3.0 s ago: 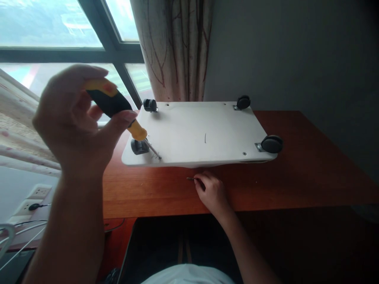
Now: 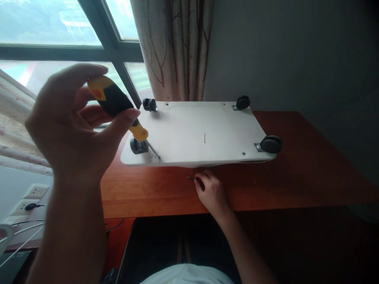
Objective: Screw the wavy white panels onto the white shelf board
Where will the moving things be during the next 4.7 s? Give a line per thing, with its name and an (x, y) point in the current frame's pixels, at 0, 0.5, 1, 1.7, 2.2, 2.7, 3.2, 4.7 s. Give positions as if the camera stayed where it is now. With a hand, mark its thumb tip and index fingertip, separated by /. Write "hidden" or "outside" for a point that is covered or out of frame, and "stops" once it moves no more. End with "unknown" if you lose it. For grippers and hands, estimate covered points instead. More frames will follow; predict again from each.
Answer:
yellow and black screwdriver: hidden (127, 115) (111, 56) (138, 57) (149, 61) stops
small metal screw: (190, 178) (190, 177) (188, 138) (166, 104) (163, 102) (167, 102) stops
right hand: (198, 179)/(195, 179) (197, 180)/(193, 179) (192, 133)/(188, 131) (160, 97)/(162, 94) (181, 125)/(174, 122) (204, 190)/(198, 188) stops

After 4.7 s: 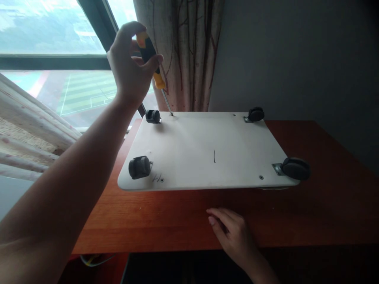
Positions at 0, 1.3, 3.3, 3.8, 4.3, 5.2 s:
yellow and black screwdriver: (155, 71) (155, 70) (163, 74) stops
left hand: (156, 65)/(149, 33) (158, 65)/(148, 34) (167, 57)/(165, 43) (167, 60)/(165, 40) (164, 57)/(168, 39) (165, 61)/(170, 41)

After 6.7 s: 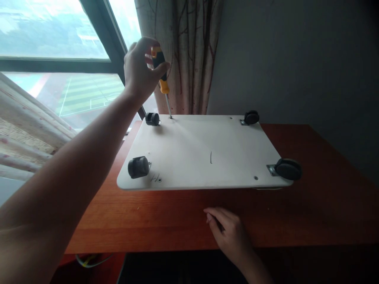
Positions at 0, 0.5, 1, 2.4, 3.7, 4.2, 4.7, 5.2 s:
left hand: (166, 67)/(162, 50) (173, 68)/(167, 56) (166, 67)/(163, 50) (171, 67)/(163, 52) (168, 66)/(167, 48) (168, 66)/(172, 50) (167, 65)/(165, 52) (169, 64)/(169, 51)

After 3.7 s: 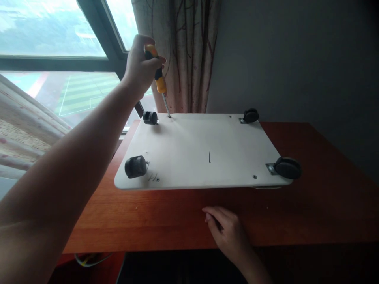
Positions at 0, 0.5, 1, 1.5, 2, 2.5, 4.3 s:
yellow and black screwdriver: (159, 79) (163, 80) (160, 81) (163, 81) (160, 80) (162, 81) (155, 86)
left hand: (165, 64)/(164, 45) (166, 64)/(169, 47) (164, 63)/(162, 49) (166, 61)/(166, 49) (164, 65)/(164, 43) (166, 69)/(168, 47) (162, 68)/(137, 73)

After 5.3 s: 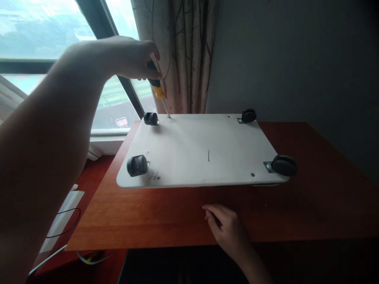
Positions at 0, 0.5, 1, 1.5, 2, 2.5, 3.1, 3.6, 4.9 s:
yellow and black screwdriver: (158, 88) (159, 88) (167, 72) (251, 228) (311, 215) (291, 186) (285, 187) hidden (285, 185)
white shelf board with casters and wavy panels: (202, 148) (202, 148) (202, 148) (202, 148) (202, 148) (202, 148) (198, 149) (198, 149) (194, 116)
left hand: (160, 80)/(143, 66) (160, 79)/(147, 72) (163, 66)/(156, 49) (237, 243)/(240, 220) (186, 217)/(192, 203) (141, 203)/(145, 195) (126, 180)/(131, 168) (124, 163)/(129, 145) (118, 125)/(111, 119)
right hand: (210, 213)/(202, 210) (210, 213)/(202, 210) (210, 213)/(202, 210) (239, 222)/(223, 201) (300, 211)/(287, 205) (284, 184)/(286, 181) (280, 182)/(283, 179) (276, 180)/(277, 175) unknown

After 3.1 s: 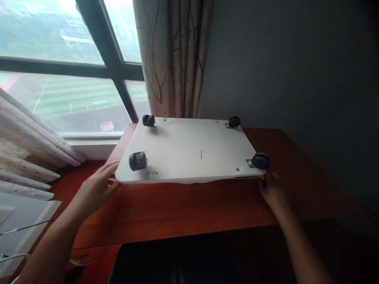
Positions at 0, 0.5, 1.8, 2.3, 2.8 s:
white shelf board with casters and wavy panels: (192, 149) (192, 149) (188, 121) (185, 150) (187, 148)
left hand: (123, 178)/(127, 167) (122, 161)/(127, 145) (119, 125)/(111, 120) (128, 135)/(120, 129) (139, 136)/(133, 134)

